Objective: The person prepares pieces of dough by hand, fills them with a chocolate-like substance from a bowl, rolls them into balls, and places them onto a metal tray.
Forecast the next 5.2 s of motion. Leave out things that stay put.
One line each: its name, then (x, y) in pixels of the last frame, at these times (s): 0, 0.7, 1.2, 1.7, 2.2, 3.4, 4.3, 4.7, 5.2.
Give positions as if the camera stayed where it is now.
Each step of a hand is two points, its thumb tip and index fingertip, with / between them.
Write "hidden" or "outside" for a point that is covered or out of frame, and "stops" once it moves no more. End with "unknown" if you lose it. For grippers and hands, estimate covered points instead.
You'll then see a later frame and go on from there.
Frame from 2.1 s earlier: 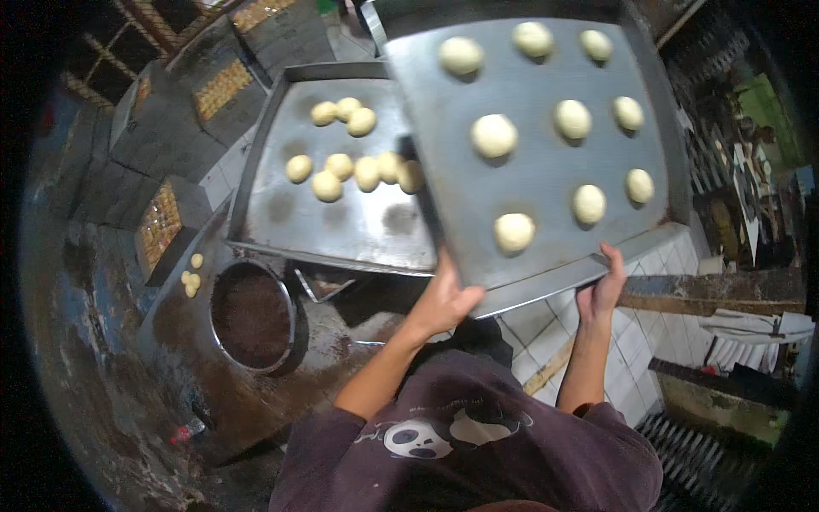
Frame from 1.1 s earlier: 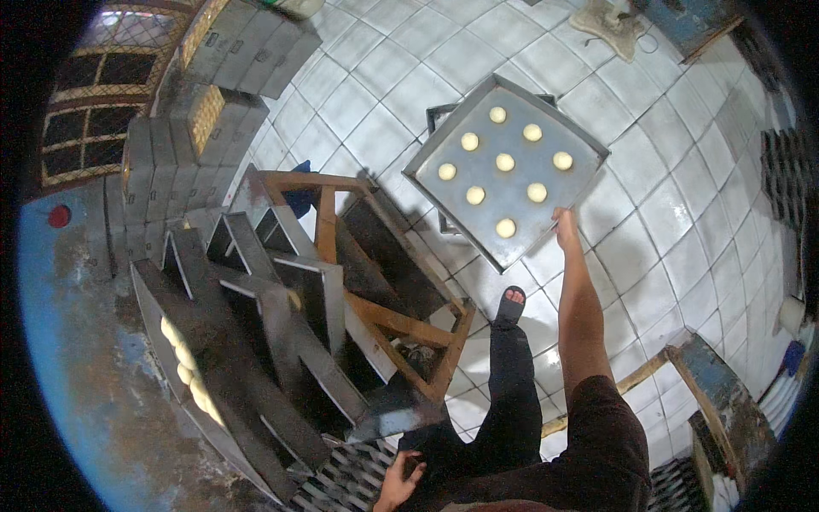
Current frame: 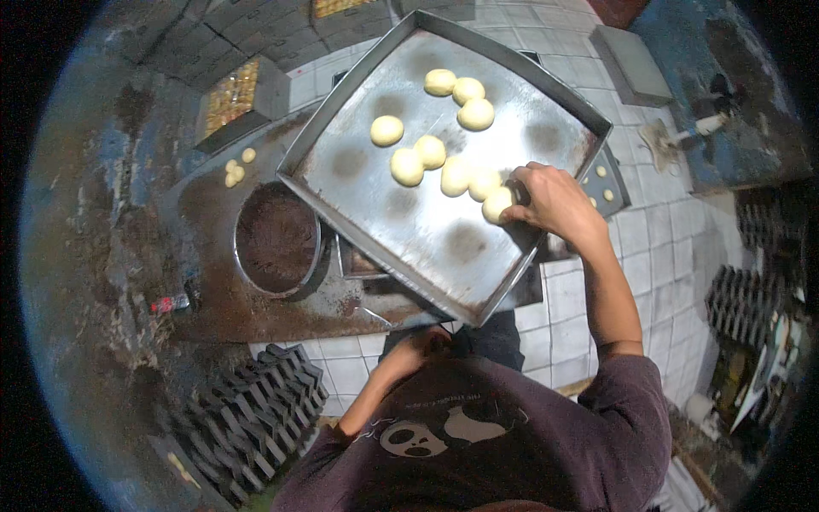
pale dough ball: (500, 205) (362, 304) (287, 343) (262, 347) (265, 318) (233, 309) (207, 297) (224, 305) (249, 346)
metal spoon: (374, 315) hidden hidden hidden (371, 309) (279, 263) (221, 294) (341, 295) (375, 313)
left hand: (443, 350)/(445, 337) (340, 271)/(380, 260) (248, 316)/(294, 315) (285, 311)/(289, 293) (274, 320)/(264, 309) (243, 313)/(237, 300) (229, 294)/(221, 285) (245, 293)/(242, 290) (285, 342)/(281, 324)
right hand: (512, 212)/(519, 183) (377, 310)/(381, 280) (288, 320)/(304, 311) (243, 330)/(254, 326) (377, 328)/(380, 311) (290, 275)/(289, 256) (248, 308)/(225, 293) (351, 306)/(353, 301) (265, 359)/(243, 327)

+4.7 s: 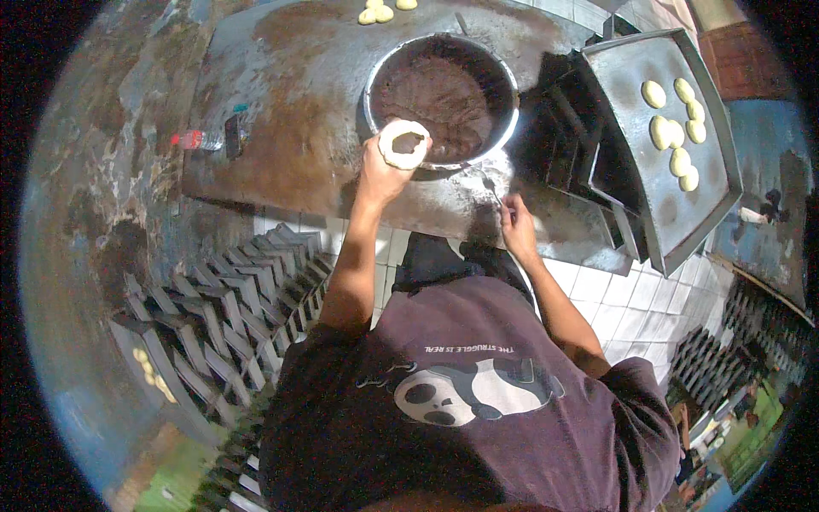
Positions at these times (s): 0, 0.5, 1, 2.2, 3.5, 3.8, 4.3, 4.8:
pale dough ball: (404, 143) (512, 219) (524, 215) (496, 165) (619, 87) stops
pale dough ball: (654, 93) (654, 93) (654, 93) (654, 93) (654, 93) (654, 93) (650, 94) (648, 114)
metal spoon: (495, 193) (518, 225) stops
left hand: (430, 142)/(420, 135) (504, 228)/(502, 202) (517, 198)/(526, 181) (535, 154)/(527, 119) (622, 153)/(612, 82) (624, 157)/(607, 78) (624, 156)/(605, 75) (636, 78)/(633, 87)
right hand: (503, 209)/(503, 204) (505, 245)/(502, 188) (536, 247)/(566, 162) (502, 174)/(501, 141) (602, 102)/(613, 66) (619, 62)/(602, 52) (647, 93)/(643, 78) (643, 114)/(636, 103)

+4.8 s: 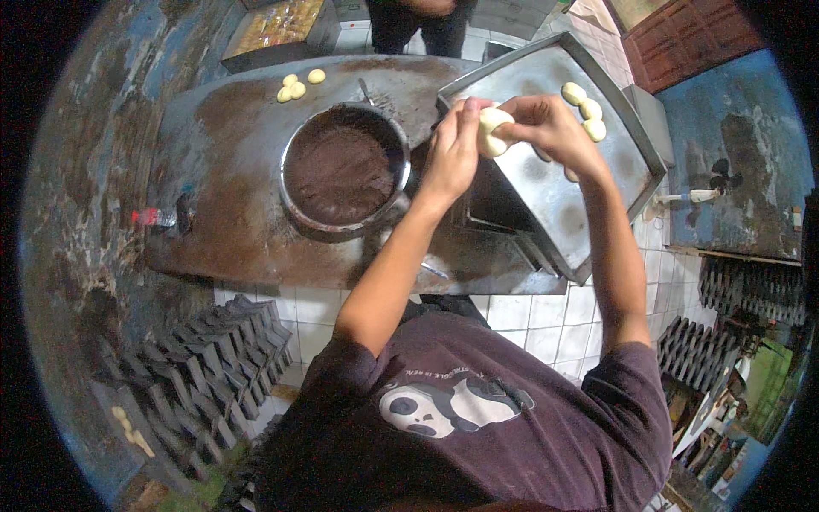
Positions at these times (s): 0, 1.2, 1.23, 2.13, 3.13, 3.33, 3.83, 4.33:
pale dough ball: (493, 132) (368, 243) (362, 245) (262, 252) (281, 207) (277, 200) (306, 219) (283, 212)
metal spoon: (433, 268) (426, 261) (424, 265) (324, 198) (295, 213) (363, 239) hidden hidden
left hand: (471, 101)/(487, 110) (378, 260)/(375, 221) (370, 259)/(367, 224) (283, 255)/(273, 243) (299, 213)/(291, 197) (301, 205)/(299, 193) (326, 236)/(330, 211) (291, 206)/(305, 197)
right hand: (500, 132)/(496, 124) (428, 255)/(441, 252) (429, 263)/(439, 256) (334, 211)/(336, 197) (333, 245)/(310, 216) (379, 256)/(378, 244) (304, 247)/(304, 194) (275, 238)/(273, 180)

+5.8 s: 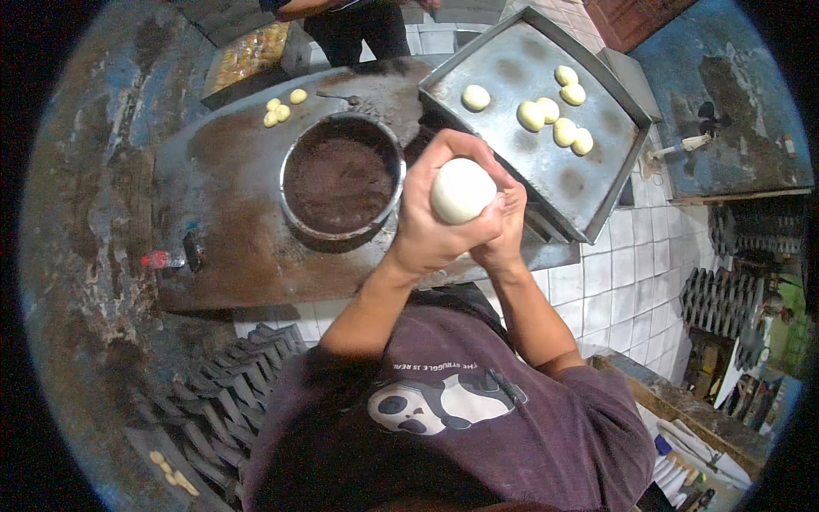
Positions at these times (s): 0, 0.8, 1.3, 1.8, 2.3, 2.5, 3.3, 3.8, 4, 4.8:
pale dough ball: (462, 191) (512, 142) stops
pale dough ball: (581, 141) (581, 141) (581, 141) (580, 142) (569, 196) (526, 179) (352, 186) (373, 230) (332, 247) (279, 274)
metal spoon: hidden (433, 268) (433, 268) (433, 268) (433, 268) (433, 268) (433, 268) (428, 261) (426, 258) (358, 207)
left hand: (500, 201)/(484, 156) (518, 171)/(490, 104) (517, 183)/(481, 106) (516, 189)/(482, 106) (522, 167)/(498, 127) (510, 152)/(528, 168) (323, 156)/(338, 179) (387, 245)/(381, 217) (344, 255)/(337, 237) (296, 271)/(287, 266)
right hand: (462, 198)/(461, 170) (519, 161)/(510, 133) (514, 144)/(496, 121) (565, 132)/(562, 109) (575, 198)/(567, 189) (527, 189)/(530, 175) (349, 149)/(351, 162) (393, 200)/(402, 204) (433, 268)/(437, 261) (373, 209)/(366, 200)

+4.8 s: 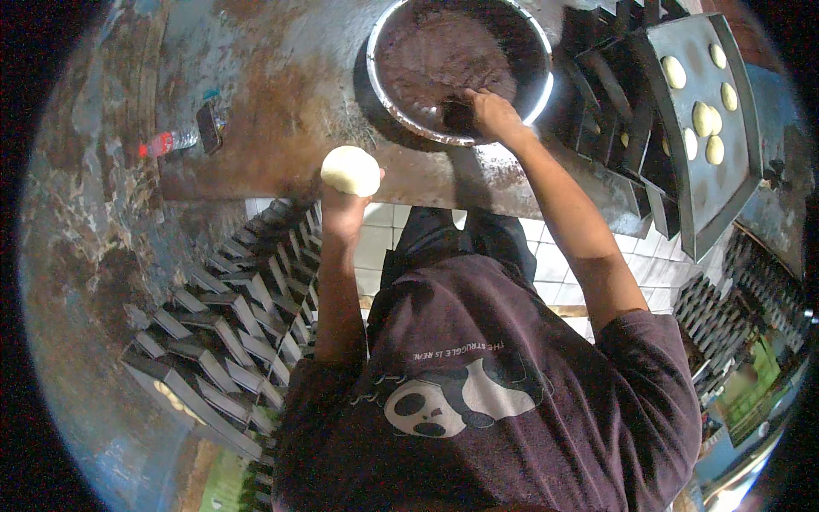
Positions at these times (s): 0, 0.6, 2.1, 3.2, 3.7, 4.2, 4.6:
pale dough ball: (351, 172) (376, 141) (500, 185) (528, 171) (618, 177) (719, 208) (751, 254)
metal spoon: (458, 100) (437, 127) (529, 195) stops
left hand: (381, 173)/(365, 162) (405, 149)/(387, 136) (502, 181)/(502, 146) (499, 129)/(519, 122) (603, 150)/(606, 133) (706, 196)/(696, 141) (754, 269)/(766, 241)
right hand: (476, 108)/(468, 94) (463, 130)/(447, 127) (533, 183)/(524, 144) (521, 194)/(530, 134) (618, 230)/(672, 134) (712, 193)/(699, 177) (722, 229)/(729, 203)

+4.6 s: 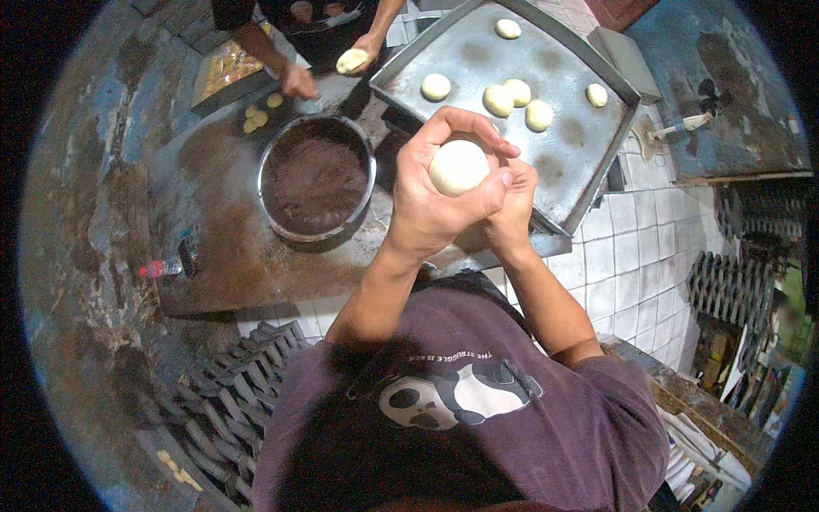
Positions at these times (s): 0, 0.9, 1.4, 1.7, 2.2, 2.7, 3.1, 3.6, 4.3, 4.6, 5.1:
pale dough ball: (458, 168) (563, 160) (535, 173) (545, 174) stops
pale dough ball: (539, 115) (539, 115) (539, 115) (539, 115) (537, 117) (504, 132) (368, 138) (286, 191) (302, 252) (273, 270) (254, 269)
metal spoon: (416, 260) (416, 260) (416, 260) (416, 260) (416, 260) (416, 260) (416, 260) (416, 260) (416, 251) (375, 233) (329, 205)
left hand: (507, 176)/(491, 135) (573, 177)/(560, 133) (515, 190)/(511, 136) (518, 191)/(514, 135) (516, 191)/(513, 134) (463, 116)/(477, 113) (302, 115)/(353, 132) (246, 166)/(272, 173) (317, 246)/(308, 241) (281, 272)/(271, 262) (262, 268)/(255, 262)
right hand: (458, 177)/(460, 149) (557, 179)/(559, 145) (526, 199)/(537, 154) (564, 150)/(560, 124) (546, 135)/(539, 107) (505, 134)/(500, 122) (347, 143)/(365, 133) (282, 148)/(286, 167) (425, 259)/(431, 250) (388, 246)/(382, 230) (348, 209)/(342, 201)

